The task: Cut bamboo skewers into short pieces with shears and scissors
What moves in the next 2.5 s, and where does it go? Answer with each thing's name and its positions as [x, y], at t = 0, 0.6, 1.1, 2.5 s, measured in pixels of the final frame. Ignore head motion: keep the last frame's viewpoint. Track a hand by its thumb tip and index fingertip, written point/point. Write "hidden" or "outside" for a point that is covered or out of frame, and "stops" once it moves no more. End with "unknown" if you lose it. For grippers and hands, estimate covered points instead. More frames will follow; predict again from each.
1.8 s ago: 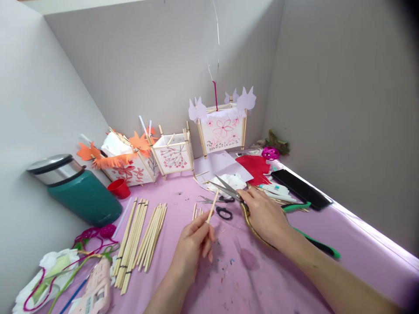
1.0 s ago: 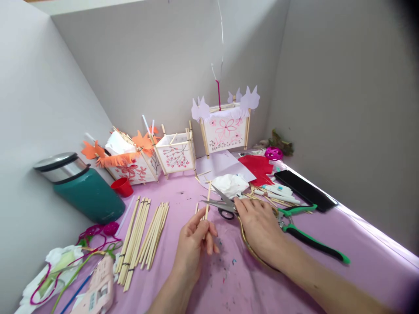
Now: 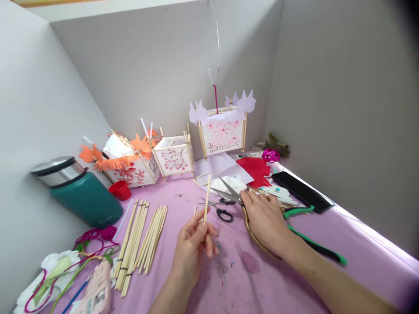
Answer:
large gold-handled scissors: [240, 201] [231, 219] [232, 214] [239, 218]
bamboo skewer: [206, 214] [198, 215] [202, 216] [197, 214]
left hand: [210, 222]/[210, 209] [203, 218]/[205, 209] [207, 219]/[207, 210] [202, 217]/[200, 206]
right hand: [250, 203]/[242, 194] [238, 222]/[225, 207] [239, 217]/[229, 204] [248, 228]/[236, 213]

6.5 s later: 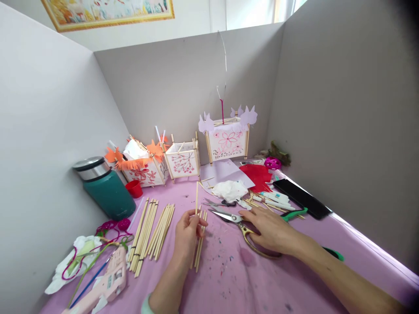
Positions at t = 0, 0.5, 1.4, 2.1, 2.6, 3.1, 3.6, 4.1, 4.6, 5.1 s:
large gold-handled scissors: [241, 223] [248, 187] [228, 212] [239, 201] [230, 214] stops
bamboo skewer: [196, 211] [197, 201] [200, 208] [212, 239] [199, 228] [202, 228] [202, 227] [201, 229] stops
left hand: [201, 215]/[200, 213] [203, 207]/[201, 208] [215, 213]/[212, 215] [222, 224]/[228, 222] [205, 209]/[206, 203] [208, 211]/[210, 207] [208, 209]/[209, 212] [206, 209]/[204, 224] [206, 208]/[207, 206] [207, 209]/[205, 223]
right hand: [252, 230]/[244, 224] [247, 194]/[243, 183] [217, 222]/[219, 213] [230, 212]/[228, 204] [241, 225]/[229, 203] [241, 225]/[230, 203] [240, 228]/[229, 204] [240, 225]/[232, 200] stops

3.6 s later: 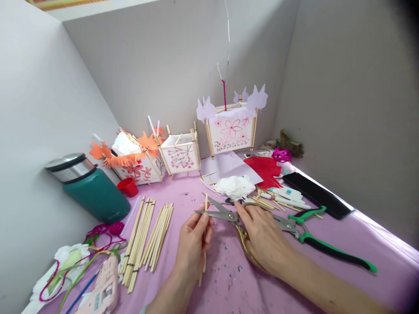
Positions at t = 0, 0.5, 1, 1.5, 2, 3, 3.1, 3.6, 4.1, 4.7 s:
bamboo skewer: [205, 234] [203, 237] [204, 236] [203, 239] [203, 251] [205, 254] stops
left hand: [211, 212]/[213, 215] [208, 212]/[207, 229] [209, 212]/[210, 208] [210, 213]/[208, 229] [211, 214]/[211, 216] [211, 214]/[214, 220] [210, 214]/[212, 215] [208, 213]/[211, 231] stops

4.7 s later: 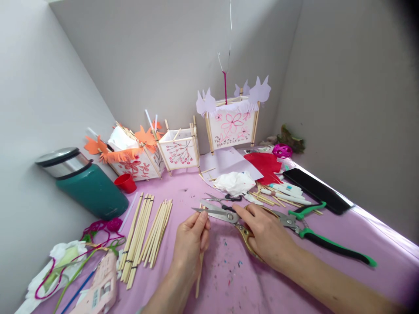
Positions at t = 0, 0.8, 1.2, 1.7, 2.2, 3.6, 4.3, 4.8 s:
bamboo skewer: [202, 251] [202, 252] [202, 253] [200, 254] [201, 254] [200, 251] [198, 242] [198, 240]
left hand: [208, 209]/[209, 228] [210, 212]/[212, 229] [212, 213]/[212, 229] [212, 214]/[211, 231] [214, 214]/[212, 231] [212, 213]/[214, 221] [211, 215]/[208, 214] [208, 215]/[208, 217]
right hand: [250, 227]/[232, 207] [253, 226]/[233, 207] [253, 227]/[234, 210] [254, 227]/[234, 211] [249, 226]/[236, 216] [249, 220]/[233, 209] [245, 221]/[233, 206] [246, 225]/[231, 210]

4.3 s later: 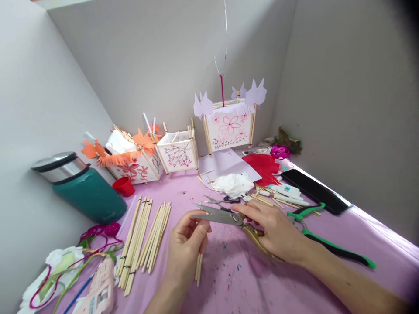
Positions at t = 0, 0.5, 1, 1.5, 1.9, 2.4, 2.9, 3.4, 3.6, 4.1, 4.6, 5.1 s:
left hand: [208, 218]/[207, 217] [206, 218]/[207, 220] [205, 220]/[205, 221] [205, 219]/[204, 221] [204, 217]/[207, 218] [204, 215]/[208, 225] [204, 216]/[206, 216] [205, 217]/[204, 220] [205, 217]/[204, 221] [205, 214]/[204, 217] [203, 213]/[207, 222] [202, 215]/[205, 231]
right hand: [244, 223]/[231, 208] [244, 227]/[229, 212] [241, 231]/[227, 218] [241, 230]/[229, 222] [244, 228]/[228, 214] [245, 226]/[231, 216] [244, 227]/[230, 215] [241, 230]/[228, 218] [240, 230]/[229, 219] [238, 231]/[230, 227] [241, 228]/[228, 212] [245, 228]/[230, 217]

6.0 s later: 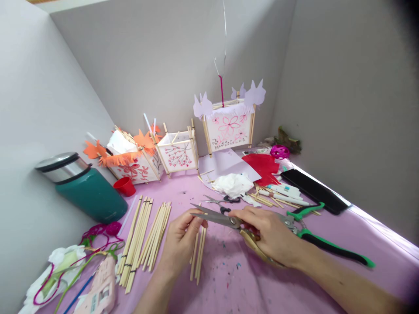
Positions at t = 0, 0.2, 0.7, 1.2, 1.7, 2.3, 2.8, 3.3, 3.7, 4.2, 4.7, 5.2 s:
left hand: [202, 214]/[207, 226] [202, 215]/[207, 225] [202, 215]/[206, 226] [202, 215]/[204, 229] [202, 213]/[206, 220] [204, 214]/[207, 217] [204, 214]/[206, 213] [204, 214]/[207, 215] [203, 213]/[206, 213] [203, 214]/[207, 216] [196, 210]/[201, 213] [203, 214]/[205, 218]
right hand: [242, 229]/[228, 219] [243, 230]/[229, 219] [242, 234]/[228, 223] [242, 232]/[232, 226] [239, 231]/[226, 219] [240, 231]/[228, 218] [241, 230]/[228, 216] [240, 230]/[227, 216] [239, 231]/[226, 217] [239, 231]/[226, 221] [241, 231]/[227, 218] [239, 234]/[226, 222]

